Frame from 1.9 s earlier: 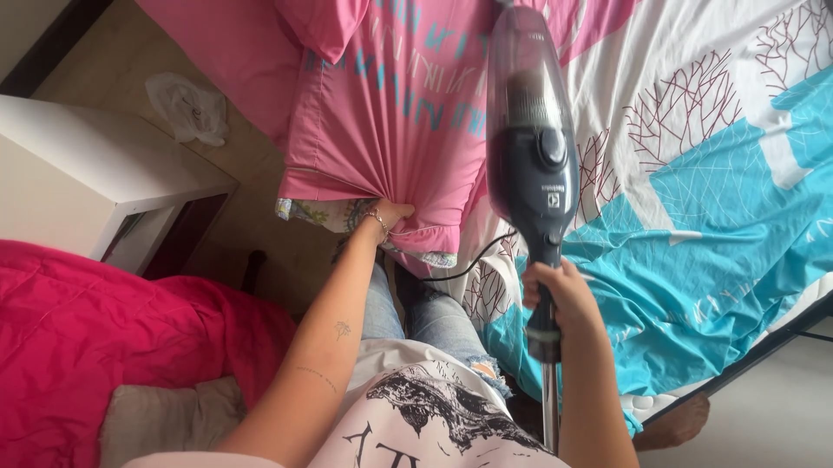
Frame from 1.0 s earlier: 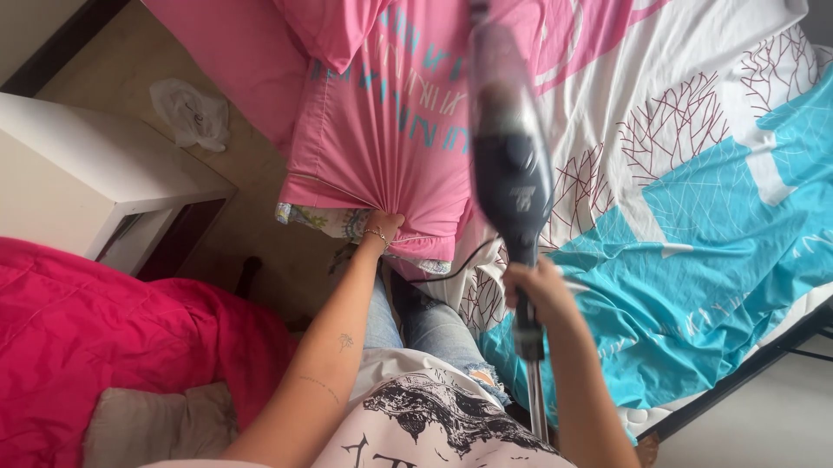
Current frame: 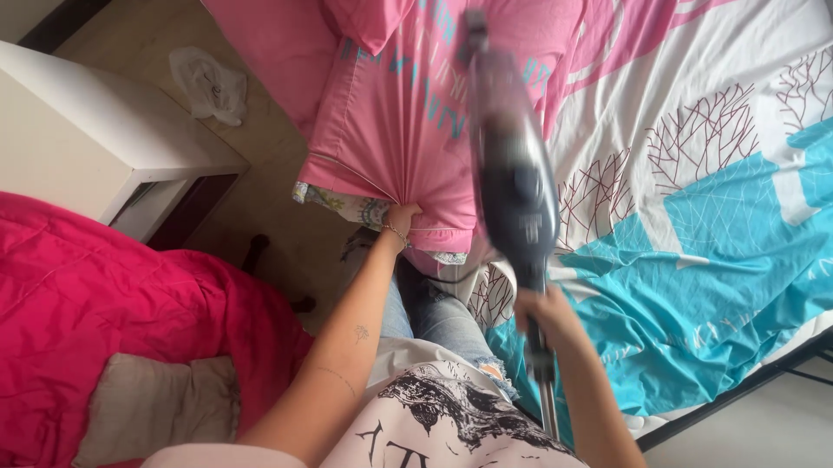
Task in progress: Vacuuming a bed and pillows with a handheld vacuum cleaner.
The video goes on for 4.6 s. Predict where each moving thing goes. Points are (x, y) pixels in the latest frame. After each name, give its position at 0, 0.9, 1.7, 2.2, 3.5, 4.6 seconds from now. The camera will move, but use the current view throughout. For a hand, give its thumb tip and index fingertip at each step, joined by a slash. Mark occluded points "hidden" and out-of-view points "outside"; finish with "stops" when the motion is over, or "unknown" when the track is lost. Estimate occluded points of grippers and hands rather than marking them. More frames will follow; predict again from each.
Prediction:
dark blue handheld vacuum cleaner: (517, 190) (518, 270) (544, 144) (569, 131) (540, 179) (503, 238)
pink pillow with blue and white lettering: (429, 83) (435, 77) (432, 82) (441, 87) (436, 85) (441, 64)
left hand: (419, 207)/(419, 208) (427, 187)/(432, 186) (434, 204)/(436, 200) (427, 209)/(428, 206) (423, 213)/(420, 202) (414, 201)/(419, 201)
right hand: (521, 302)/(523, 312) (511, 382)/(518, 375) (526, 250)/(531, 254) (547, 241)/(547, 247) (535, 286)/(537, 287) (526, 353)/(532, 348)

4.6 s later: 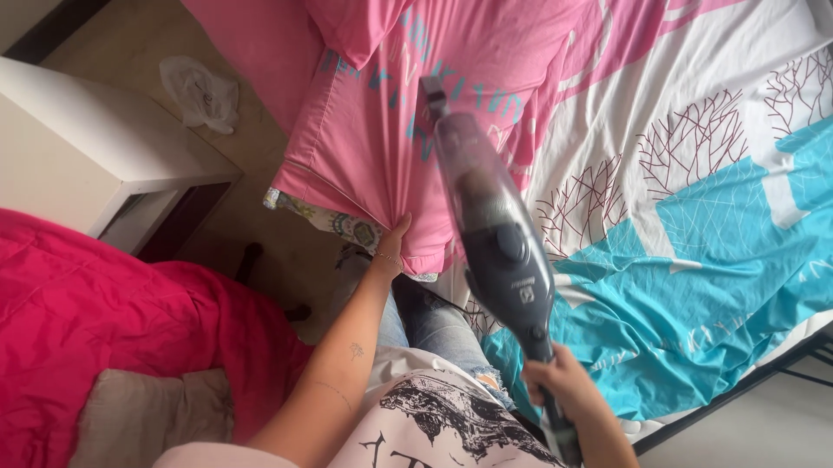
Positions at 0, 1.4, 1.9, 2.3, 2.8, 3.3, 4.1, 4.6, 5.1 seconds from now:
dark blue handheld vacuum cleaner: (498, 252) (526, 305) (504, 293) (487, 283) (466, 270) (447, 225) (512, 320) (526, 263) (525, 297)
pink pillow with blue and white lettering: (436, 78) (413, 91) (446, 119) (451, 133) (469, 120) (465, 123) (459, 107) (460, 118) (443, 126)
left hand: (408, 213)/(413, 212) (387, 191)/(391, 192) (455, 248)/(456, 242) (367, 238)/(379, 226) (408, 228)/(411, 223) (405, 234)/(403, 229) (461, 253)/(462, 246) (453, 260)/(457, 247) (432, 261)/(429, 253)
right hand: (522, 366)/(528, 361) (572, 437)/(573, 424) unknown

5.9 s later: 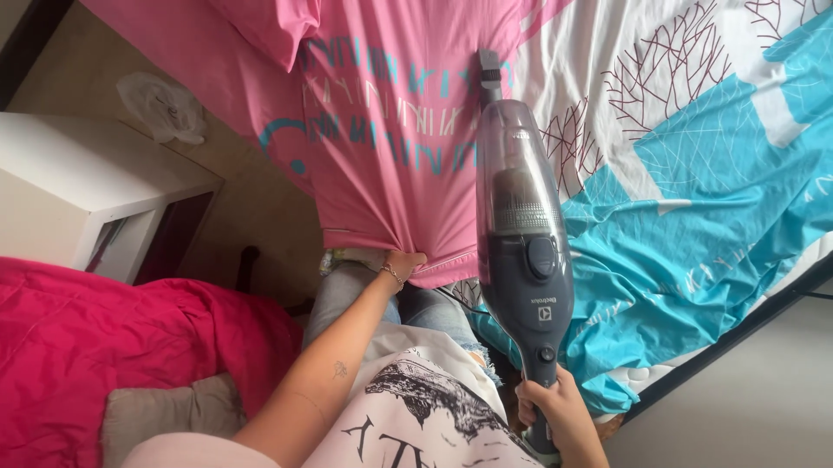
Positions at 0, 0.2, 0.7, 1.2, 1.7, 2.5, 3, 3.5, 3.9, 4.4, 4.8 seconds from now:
dark blue handheld vacuum cleaner: (527, 260) (521, 237) (518, 181) (515, 100) (504, 238) (472, 145) (478, 246) (463, 204) (466, 198) (499, 264) (497, 214)
left hand: (425, 257)/(419, 263) (427, 258)/(421, 259) (429, 259)/(424, 262) (431, 257)/(425, 262) (430, 250)/(424, 253) (429, 251)/(423, 254) (430, 254)/(425, 256) (429, 253)/(427, 250) (426, 257)/(418, 261) (427, 253)/(421, 251) (430, 256)/(416, 243)
right hand: (520, 385)/(526, 377) (514, 358)/(519, 353) (509, 299)/(517, 295) (510, 220)/(517, 221) (525, 351)/(525, 342) (480, 255)/(486, 253) (497, 351)/(496, 343) (479, 314)/(485, 303) (483, 310)/(488, 300) (496, 371)/(494, 359) (486, 312)/(489, 305)

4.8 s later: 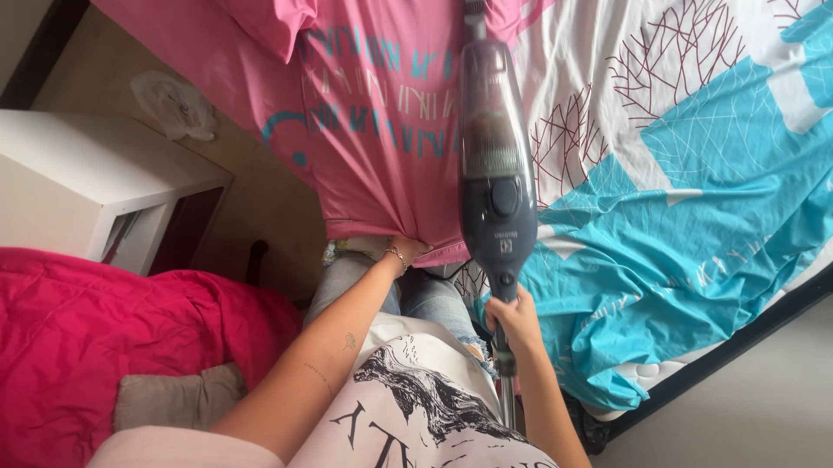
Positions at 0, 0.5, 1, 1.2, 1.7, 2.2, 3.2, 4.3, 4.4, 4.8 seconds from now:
dark blue handheld vacuum cleaner: (498, 202) (507, 108) (524, 117) (527, 203) (531, 137) (543, 224) hidden outside (581, 463) (566, 399)
pink pillow with blue and white lettering: (410, 99) (412, 103) (417, 103) (406, 102) (406, 108) (416, 88) (414, 80) (551, 136) (499, 125) (507, 134)
left hand: (433, 246)/(419, 233) (434, 247)/(422, 239) (435, 249)/(426, 244) (433, 249)/(426, 234) (433, 249)/(422, 243) (407, 248)/(396, 245) (402, 216)/(405, 199) (382, 54)/(379, 50) (356, 91)/(357, 91) (363, 238)/(367, 243)
right hand: (487, 302)/(490, 295) (489, 216)/(496, 209) (512, 226)/(515, 230) (513, 308)/(520, 308) (516, 241)/(519, 246) (542, 328)/(545, 336) unknown

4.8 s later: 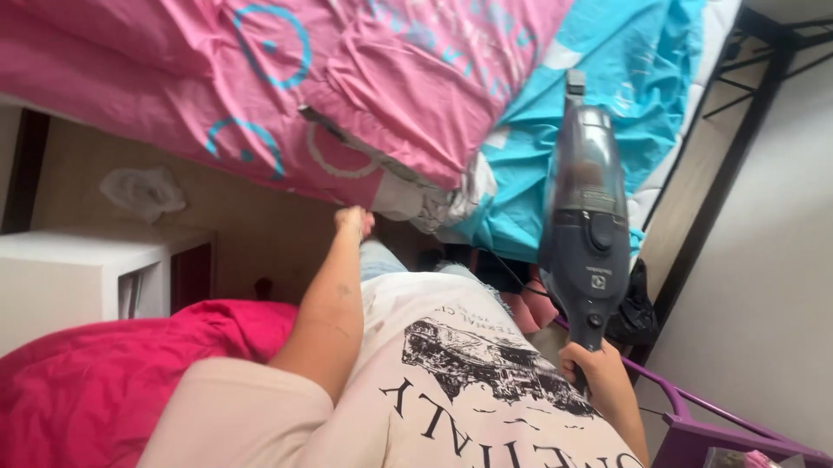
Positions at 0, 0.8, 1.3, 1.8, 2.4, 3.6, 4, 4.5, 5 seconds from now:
dark blue handheld vacuum cleaner: (586, 234) (499, 214) (477, 259) (483, 285) (483, 225) (462, 127) (460, 51) (475, 87) (514, 199)
pink pillow with blue and white lettering: (442, 58) (466, 54) (458, 49) (455, 57) (456, 68) (459, 60) (463, 55) (458, 60) (452, 47)
left hand: (362, 210)/(368, 214) (363, 113)/(373, 119) (392, 140)/(392, 144) (392, 166)/(390, 162) (382, 177)/(390, 166) (375, 177)/(382, 168) (376, 177)/(383, 169) (375, 181)/(381, 176) (373, 175)/(376, 166)
right hand: (565, 352)/(573, 355) (495, 328)/(498, 321) (475, 369)/(477, 361) (483, 393)/(486, 387) (476, 327)/(480, 323) (456, 227)/(461, 223) (457, 153)/(461, 156) (476, 187)/(478, 185) (508, 300)/(512, 294)

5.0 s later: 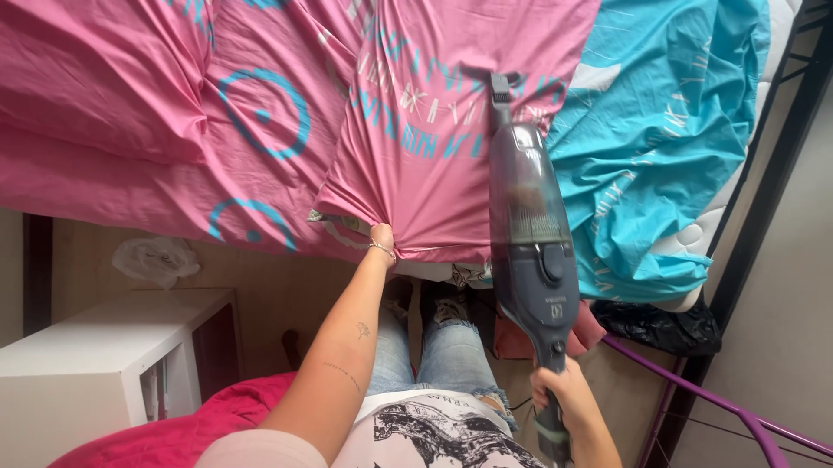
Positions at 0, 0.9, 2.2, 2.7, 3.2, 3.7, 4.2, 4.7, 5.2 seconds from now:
dark blue handheld vacuum cleaner: (535, 265) (558, 112) (563, 213) (588, 148) (603, 96) (542, 285) (523, 221) (538, 304) (542, 342)
pink pillow with blue and white lettering: (458, 96) (446, 104) (458, 101) (456, 112) (447, 116) (455, 96) (463, 100) (477, 127) (482, 133)
left hand: (388, 228)/(391, 217) (393, 234)/(399, 228) (440, 240)/(446, 226) (437, 252)/(443, 238) (426, 250)/(433, 239) (438, 222)/(433, 228) (456, 235)/(455, 233) (397, 220)/(399, 211) (362, 173)/(366, 175)
right hand: (536, 377)/(540, 369) (554, 217)/(557, 216) (548, 322)/(556, 319) (572, 249)/(580, 252) (581, 202)/(584, 206) (557, 396)/(559, 388) (523, 326)/(526, 322) (562, 409)/(563, 396) (574, 445)/(573, 429)

